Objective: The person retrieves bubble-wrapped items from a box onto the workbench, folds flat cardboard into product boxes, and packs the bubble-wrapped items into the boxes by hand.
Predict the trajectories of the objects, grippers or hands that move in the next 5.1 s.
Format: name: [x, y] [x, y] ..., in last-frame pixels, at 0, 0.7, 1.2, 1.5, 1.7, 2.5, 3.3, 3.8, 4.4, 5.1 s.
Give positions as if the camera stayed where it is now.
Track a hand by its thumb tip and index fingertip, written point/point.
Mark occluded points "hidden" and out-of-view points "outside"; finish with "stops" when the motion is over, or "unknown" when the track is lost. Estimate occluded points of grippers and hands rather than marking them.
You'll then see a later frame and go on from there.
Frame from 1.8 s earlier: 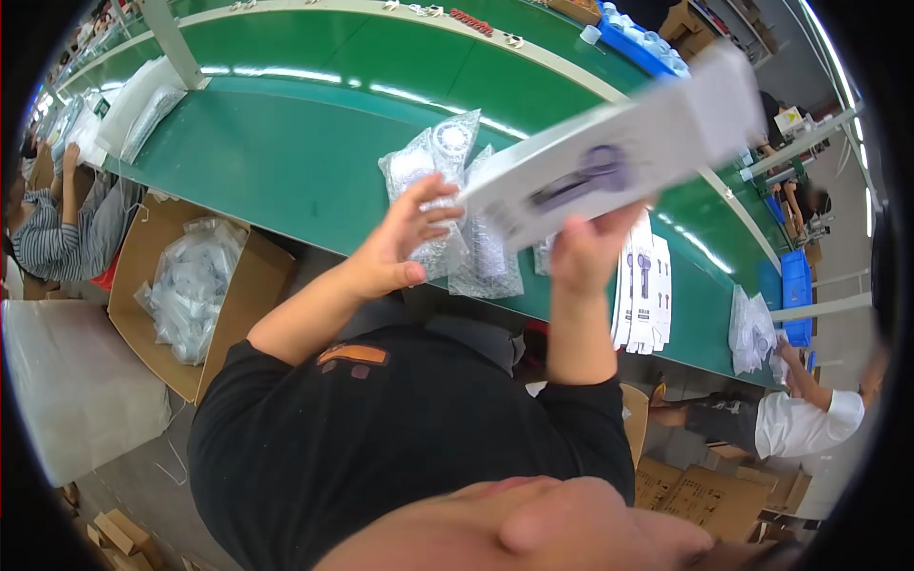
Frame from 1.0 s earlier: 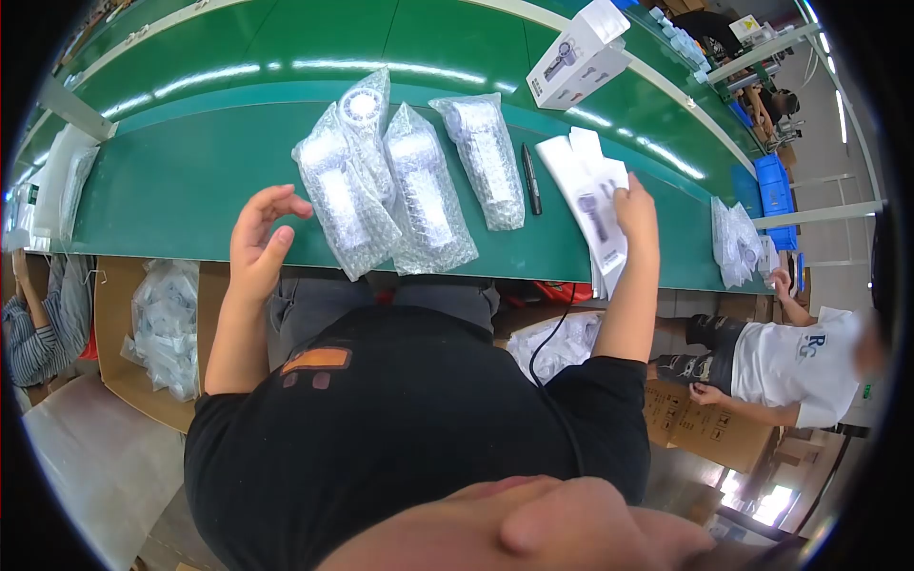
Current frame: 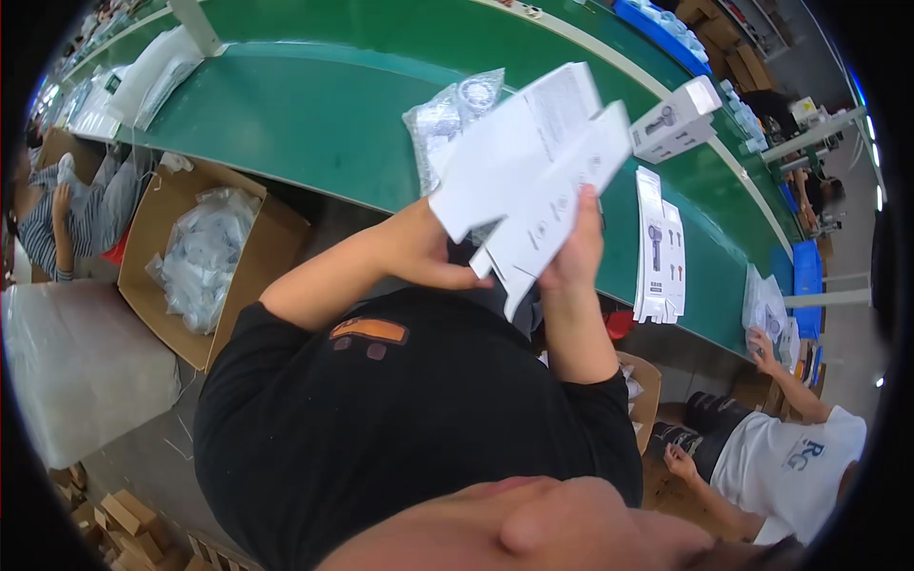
white printed product box: [528, 178] [577, 248] [678, 216] [636, 183] [651, 177] [621, 204] [514, 217] [396, 140] [416, 133] [420, 127]
left hand: [477, 283]/[506, 192] [568, 285]/[662, 216] [534, 229]/[663, 210] [516, 216]/[633, 194] [550, 196]/[623, 173] [539, 216]/[567, 107] [485, 203]/[514, 182] [476, 341]/[568, 166] [462, 349]/[565, 178] [465, 153]/[485, 121]
right hand: [590, 184]/[554, 163] [547, 321]/[581, 195] [644, 281]/[612, 187] [598, 232]/[588, 193] [624, 202]/[616, 173] [598, 239]/[628, 148] [512, 213]/[533, 195] [562, 186]/[573, 179] [565, 218]/[588, 190] [501, 170]/[516, 128]

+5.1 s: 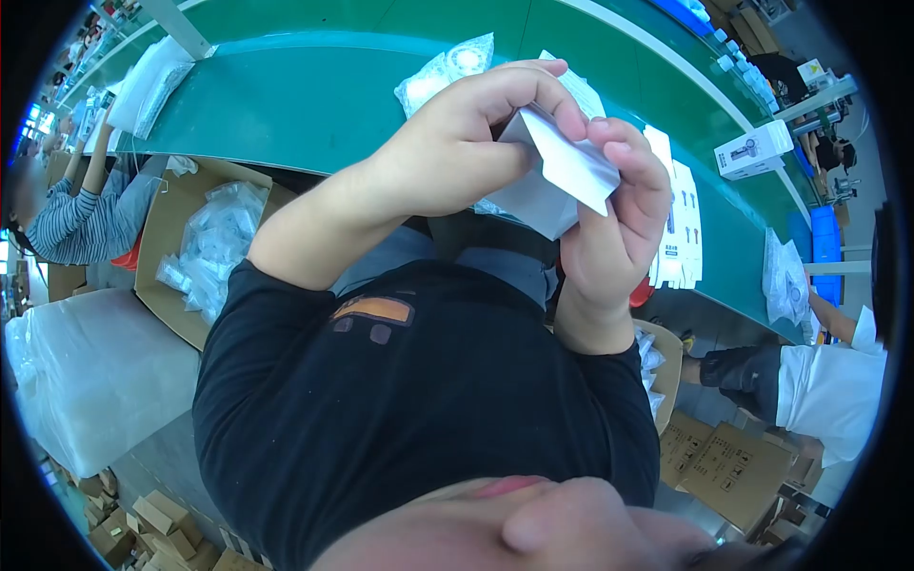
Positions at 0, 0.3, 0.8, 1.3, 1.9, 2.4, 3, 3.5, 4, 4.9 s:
white printed product box: [554, 171] [543, 150] [489, 165] [476, 168] [471, 166] [473, 161] [451, 132] [400, 83] [461, 174] [400, 219]
left hand: [545, 164]/[568, 135] [530, 191]/[564, 66] [479, 181]/[526, 155] [468, 198]/[444, 167] [466, 185]/[451, 178] [470, 171]/[458, 172] [463, 157]/[404, 102] [259, 68]/[342, 3] [350, 163]/[399, 57] [295, 164]/[374, 120]
right hand: [581, 183]/[606, 151] [593, 177]/[631, 140] [661, 244]/[554, 133] [495, 200]/[503, 98] [483, 179]/[479, 99] [488, 167]/[480, 103] [520, 189]/[545, 41] [526, 193]/[501, 182] [458, 144]/[438, 126] [404, 163]/[398, 144]

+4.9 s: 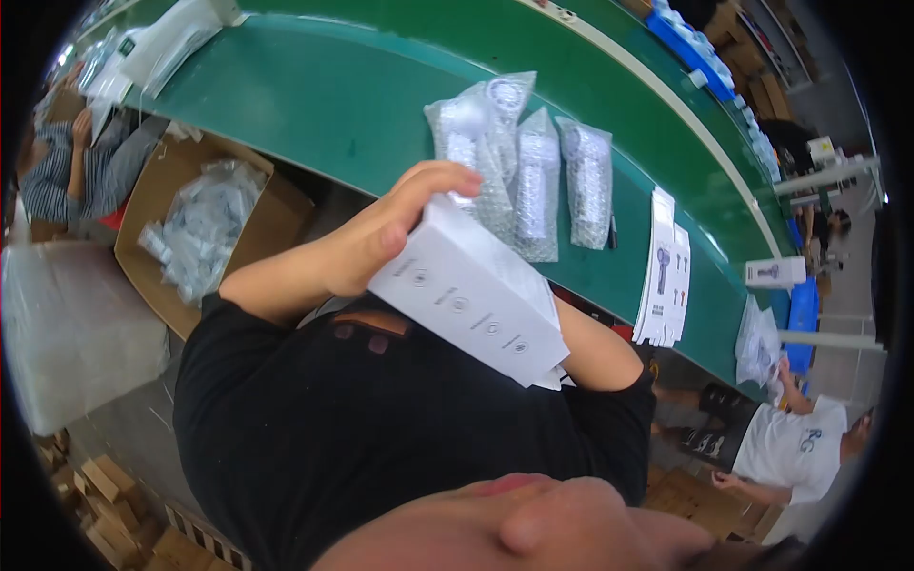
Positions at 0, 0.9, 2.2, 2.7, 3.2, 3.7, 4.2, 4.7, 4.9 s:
white printed product box: [471, 293] [458, 265] [360, 208] [378, 220] [390, 216] [388, 199] [406, 175] [398, 207] [400, 209]
bubble-wrapped handheld fan: [587, 181] [587, 181] [532, 306] [544, 277] [524, 267] [531, 253] [538, 232] [535, 241] [539, 256]
left hand: [403, 238]/[474, 189] [382, 276]/[416, 178] [274, 220]/[270, 136] [283, 213]/[304, 133] [295, 219]/[314, 138] [298, 200]/[323, 125] [310, 189]/[336, 116] [316, 240]/[331, 143] [308, 235]/[331, 133]
right hand: [468, 221]/[462, 196] [507, 274]/[496, 238] [600, 341]/[579, 286] [595, 332]/[577, 256] [553, 323]/[552, 240] [562, 306]/[567, 230] [558, 262]/[579, 187] [535, 275]/[539, 215] [522, 291]/[537, 221]

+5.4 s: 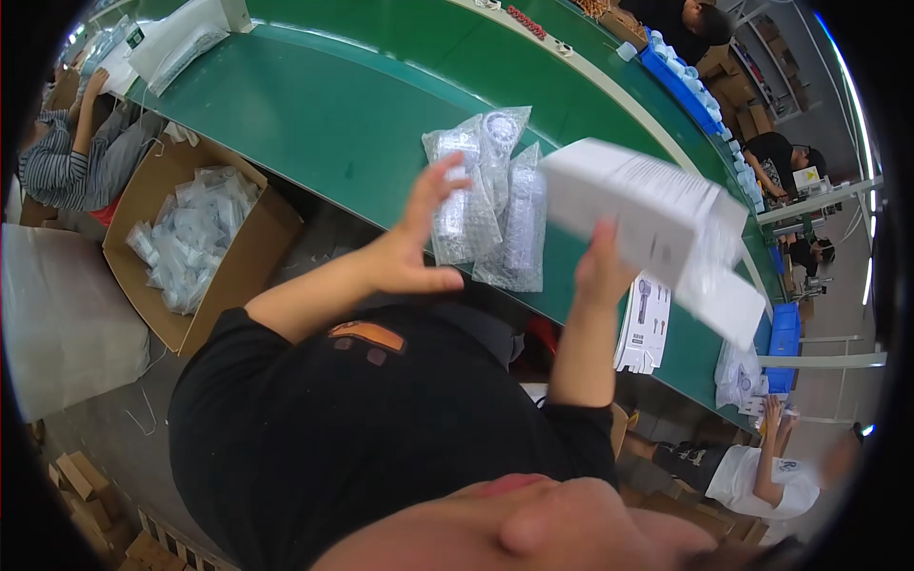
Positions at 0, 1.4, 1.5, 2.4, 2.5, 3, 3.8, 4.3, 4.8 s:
white printed product box: [643, 221] [695, 205] stops
white printed product box: [644, 317] [644, 317] [656, 295] [613, 233] [593, 212] [559, 238] [551, 240] [462, 220] [551, 313]
bubble-wrapped handheld fan: [520, 221] [578, 269] [570, 261] [585, 291] [586, 295] hidden hidden hidden hidden
left hand: [460, 284]/[450, 164] [539, 245]/[566, 242] [540, 243]/[566, 239] [542, 234]/[571, 205] [533, 223]/[551, 188] [512, 322]/[591, 255] [474, 297]/[573, 238] [472, 286]/[568, 292] [506, 268]/[524, 202]
right hand: [593, 215]/[639, 190] [627, 294]/[671, 288] [626, 307]/[670, 301] [619, 244]/[619, 222] [595, 238]/[643, 215] [593, 285]/[581, 232] [530, 328]/[520, 225] [526, 304]/[518, 220] [566, 272]/[574, 188]

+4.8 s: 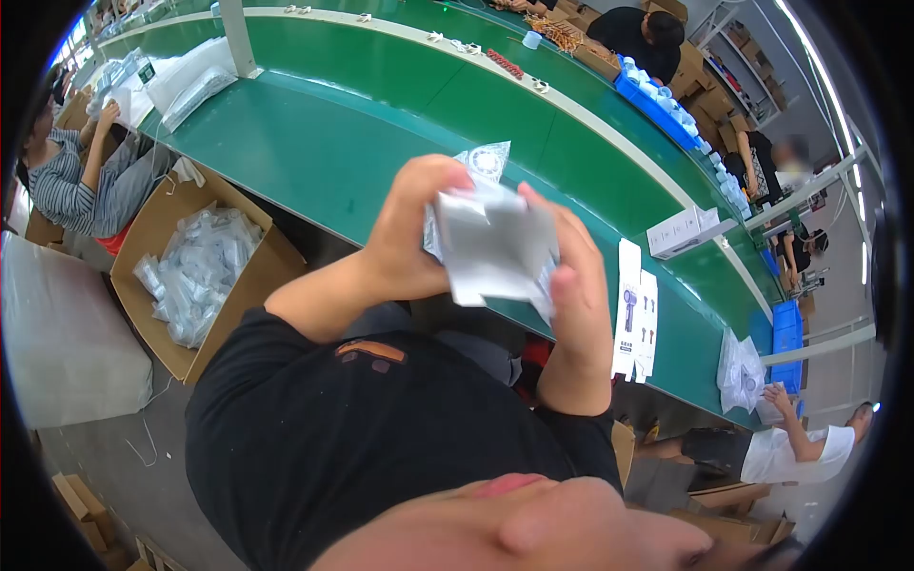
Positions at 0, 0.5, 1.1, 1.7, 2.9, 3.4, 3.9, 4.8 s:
white printed product box: [493, 246] [530, 262] [512, 277] [514, 280] [522, 291] [533, 290] [530, 283] [527, 284]
left hand: [486, 269]/[488, 202] [487, 272]/[524, 191] [501, 274]/[531, 213] [494, 268]/[542, 226] [502, 295]/[547, 284] [518, 277]/[555, 256] [524, 302]/[560, 256] [520, 308]/[532, 302]
right hand: [530, 258]/[534, 195] [533, 278]/[563, 195] [534, 286]/[546, 228] [534, 271]/[553, 235] [631, 349]/[574, 278] [591, 309]/[578, 247] [536, 311]/[565, 235] [534, 294]/[557, 252]

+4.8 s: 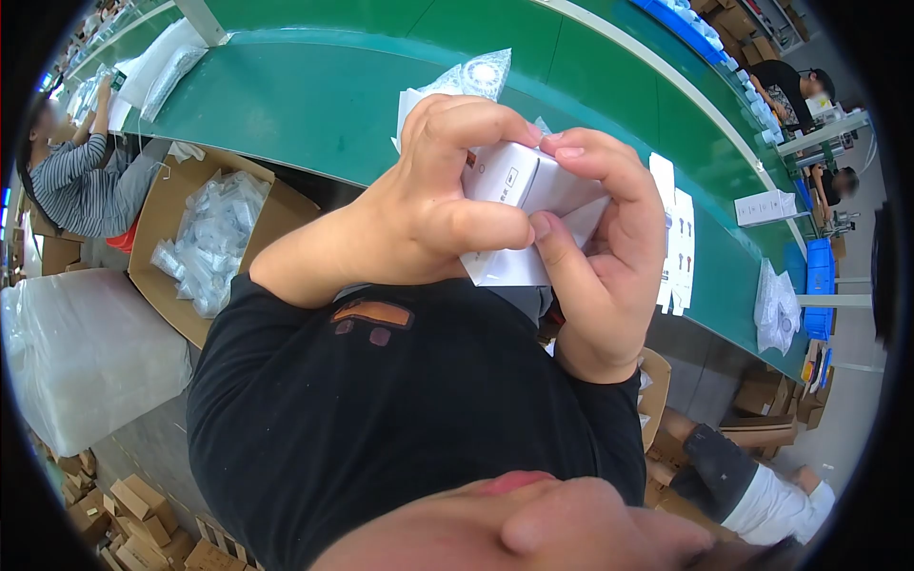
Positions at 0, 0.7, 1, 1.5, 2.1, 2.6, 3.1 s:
white printed product box: [526, 207] [529, 208] [525, 200] [542, 225] [519, 198] [544, 186] [447, 162]
left hand: [524, 239]/[531, 232] [525, 237]/[539, 228] [521, 238]/[532, 202] [471, 258]/[526, 46] [455, 166]/[520, 110] [496, 166]/[530, 110] [438, 230]/[476, 92]
right hand: [539, 219]/[561, 159] [541, 212]/[562, 155] [545, 223]/[577, 147] [525, 288]/[603, 131] [504, 240]/[531, 164] [502, 226]/[553, 181] [568, 322]/[691, 183]

